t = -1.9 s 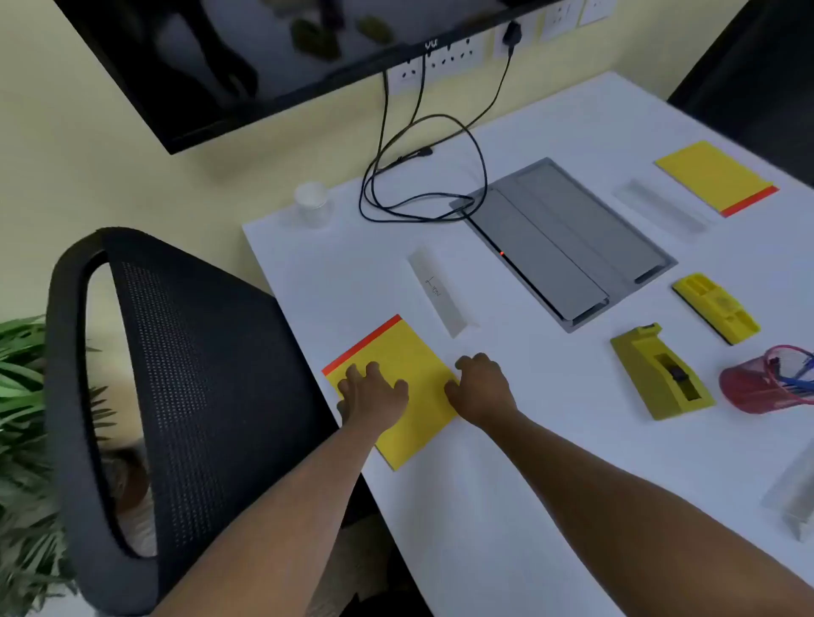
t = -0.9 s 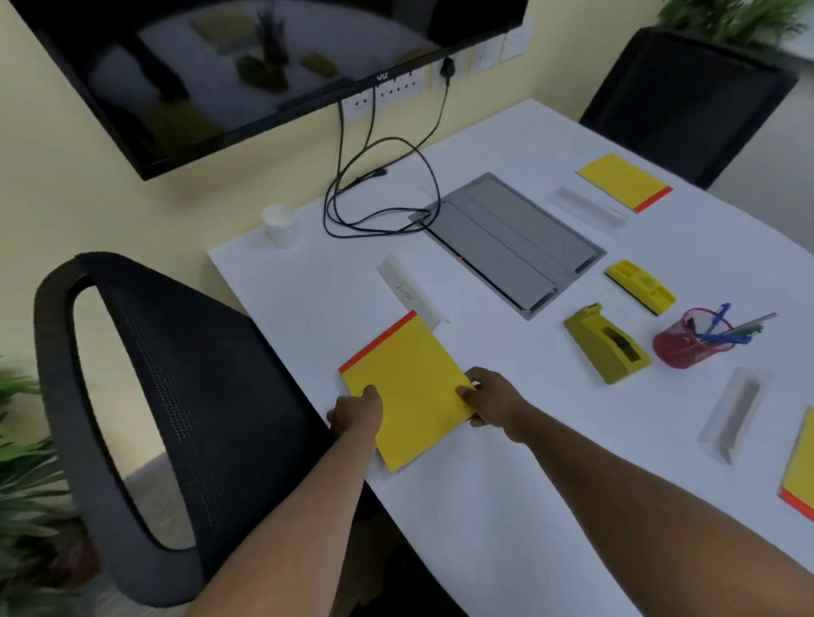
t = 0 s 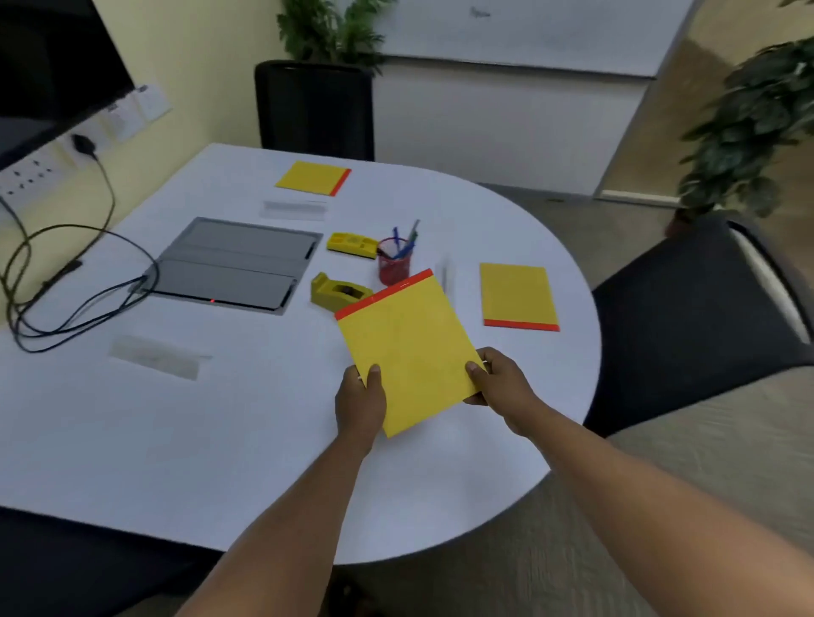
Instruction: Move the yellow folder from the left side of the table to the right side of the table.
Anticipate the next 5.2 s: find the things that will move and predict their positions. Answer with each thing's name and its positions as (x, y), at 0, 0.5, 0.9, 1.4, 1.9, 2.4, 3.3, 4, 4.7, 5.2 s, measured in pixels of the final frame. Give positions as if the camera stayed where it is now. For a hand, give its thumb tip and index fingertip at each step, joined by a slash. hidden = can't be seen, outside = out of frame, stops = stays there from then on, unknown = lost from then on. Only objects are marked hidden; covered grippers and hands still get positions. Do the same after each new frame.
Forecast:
yellow folder with red spine: (411, 351) (697, 333) outside outside outside outside (768, 115) (638, 85) (515, 78) (454, 76)
left hand: (372, 365)/(376, 374) (618, 311)/(608, 316) outside outside outside outside (725, 121)/(723, 125) (614, 97)/(609, 101) (497, 96)/(494, 100) (446, 95)/(442, 101)
right hand: (472, 364)/(466, 368) (735, 382)/(718, 370) outside outside outside outside (787, 141)/(776, 137) (644, 105)/(639, 103) (525, 90)/(521, 89) (457, 82)/(452, 81)

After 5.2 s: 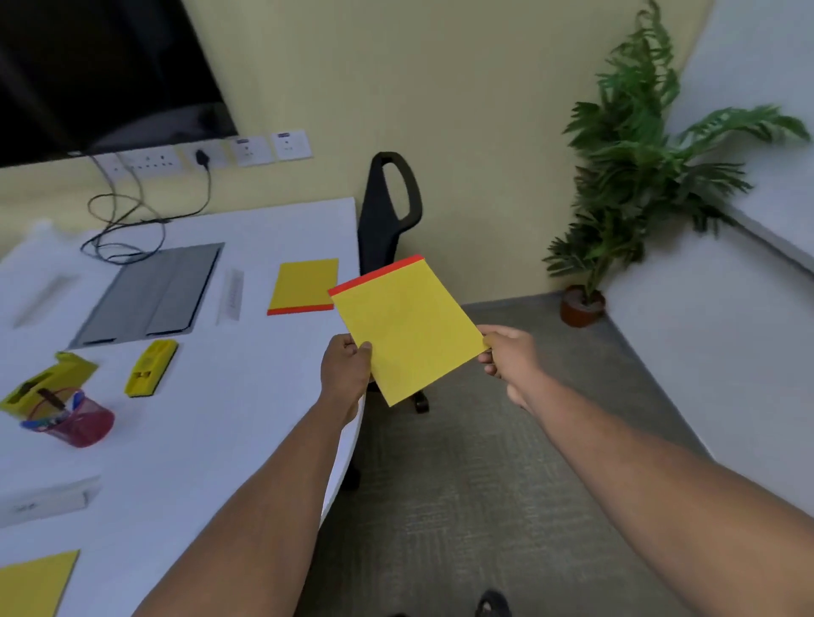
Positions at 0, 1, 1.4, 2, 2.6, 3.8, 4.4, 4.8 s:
yellow folder with red spine: (407, 327) (250, 257) (215, 237) (226, 221) (236, 216) (236, 226) stops
left hand: (363, 341)/(361, 342) (216, 276)/(218, 276) (182, 248)/(182, 249) (204, 222)/(203, 223) (211, 211)/(204, 213) (215, 231)/(206, 231) (232, 260)/(236, 259) (205, 308)/(209, 304)
right hand: (489, 342)/(472, 333) (289, 244)/(287, 251) (257, 219)/(255, 221) (246, 224)/(247, 229) (251, 211)/(248, 211) (262, 225)/(256, 223) (265, 255)/(255, 255) (234, 289)/(224, 289)

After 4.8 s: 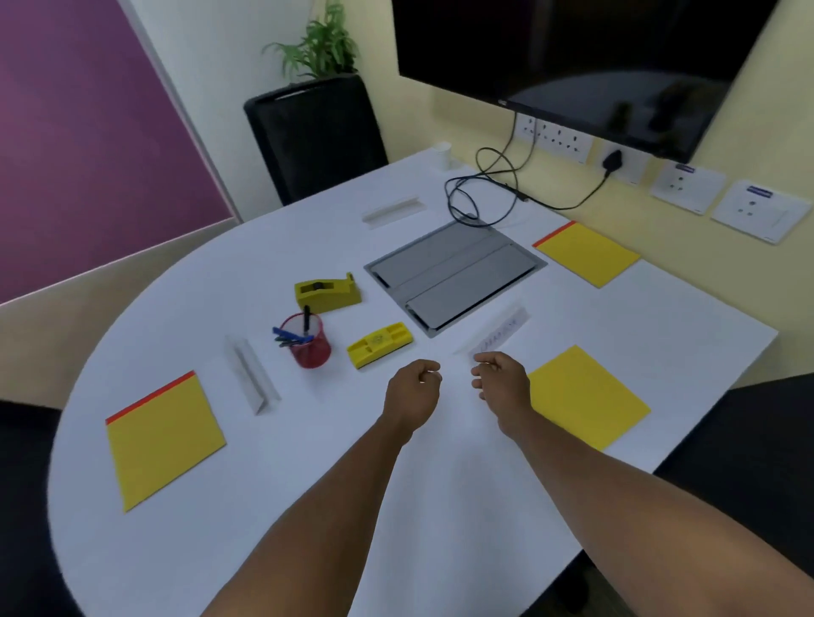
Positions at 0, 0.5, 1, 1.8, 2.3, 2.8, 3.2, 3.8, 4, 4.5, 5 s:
yellow folder with red spine: (164, 436) (164, 436) (164, 436) (162, 432) (165, 436) (168, 429) (238, 428) (373, 413) (401, 404) (396, 309) (423, 297)
left hand: (432, 374)/(442, 368) (314, 414)/(327, 403) (238, 439)/(247, 429) (126, 482)/(130, 477) (109, 492)/(122, 483) (122, 477)/(121, 478) (179, 442)/(158, 433) (309, 433)/(309, 422) (337, 425)/(337, 423) (346, 355)/(347, 344) (365, 322)/(369, 311)
right hand: (482, 369)/(473, 360) (373, 399)/(360, 394) (303, 422)/(289, 420) (196, 451)/(202, 452) (195, 452)/(193, 449) (189, 427)/(184, 425) (263, 404)/(253, 407) (435, 375)/(425, 375) (475, 358)/(465, 355) (469, 371)/(470, 369) (488, 327)/(485, 327)

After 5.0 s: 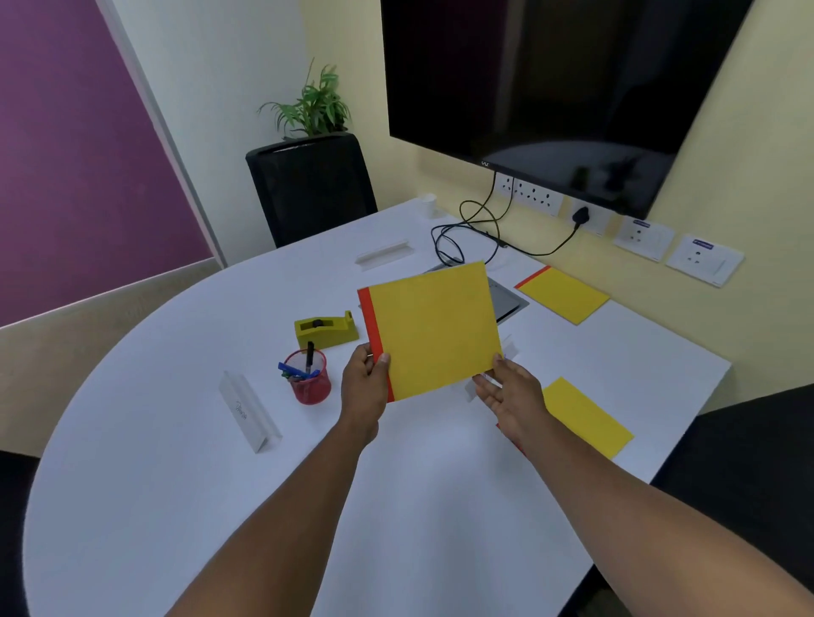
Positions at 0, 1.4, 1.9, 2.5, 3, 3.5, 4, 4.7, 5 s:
yellow folder with red spine: (431, 331) (566, 283) (566, 286) stops
yellow folder with red spine: (582, 420) (582, 420) (582, 420) (582, 420) (582, 420) (582, 420) (563, 433) (553, 420) (520, 393)
left hand: (382, 354)/(386, 343) (514, 316)/(511, 311) (512, 327)/(511, 323) (507, 333)/(506, 330) (509, 346)/(510, 345) (499, 401)/(491, 397) (513, 419)/(501, 411) (504, 407)/(506, 406) (477, 375)/(482, 376)
right hand: (492, 358)/(488, 358) (577, 311)/(573, 303) unknown

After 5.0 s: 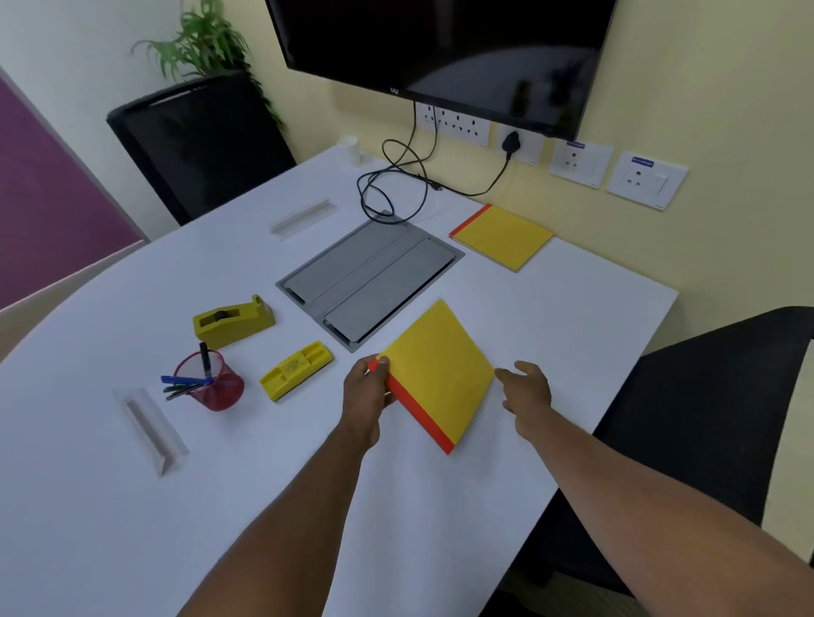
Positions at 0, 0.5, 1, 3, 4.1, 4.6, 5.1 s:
yellow folder with red spine: (436, 373) (373, 367) (339, 315) (500, 239) hidden (504, 235) (504, 235)
left hand: (383, 361)/(391, 360) (283, 346)/(304, 354) (275, 381)/(282, 371) (464, 245)/(444, 243) (446, 255)/(434, 253) (418, 258)/(412, 256) (321, 315)/(324, 307)
right hand: (498, 370)/(514, 362) (439, 367)/(435, 365) (404, 344)/(396, 340) (515, 262)/(525, 262) unknown

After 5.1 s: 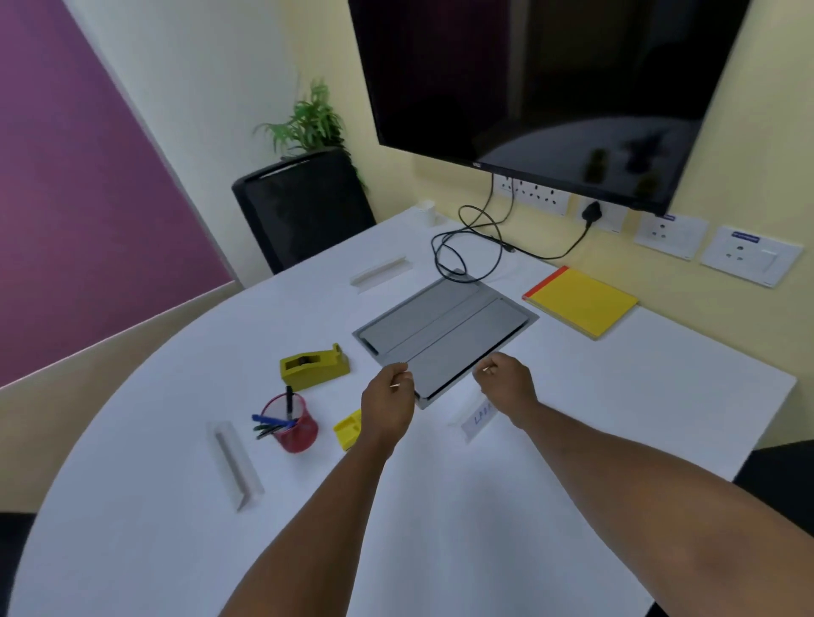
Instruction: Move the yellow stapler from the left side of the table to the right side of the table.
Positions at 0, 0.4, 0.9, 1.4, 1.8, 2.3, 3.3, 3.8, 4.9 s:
flat yellow stapler: (348, 429) (348, 429) (348, 429) (348, 429) (369, 418) (372, 424) (379, 451) (444, 377) (630, 336)
left hand: (407, 375)/(408, 367) (288, 435)/(297, 419) (271, 473)/(275, 455) (327, 450)/(324, 439) (346, 432)/(334, 426) (356, 432)/(336, 433) (329, 497)/(333, 487) (408, 407)/(416, 403) (577, 346)/(579, 346)
right hand: (480, 373)/(475, 376) (385, 399)/(379, 405) (354, 437)/(346, 435) (389, 431)/(388, 415) (391, 415)/(395, 401) (398, 412)/(397, 410) (412, 445)/(414, 432) (466, 369)/(454, 376) (632, 332)/(631, 342)

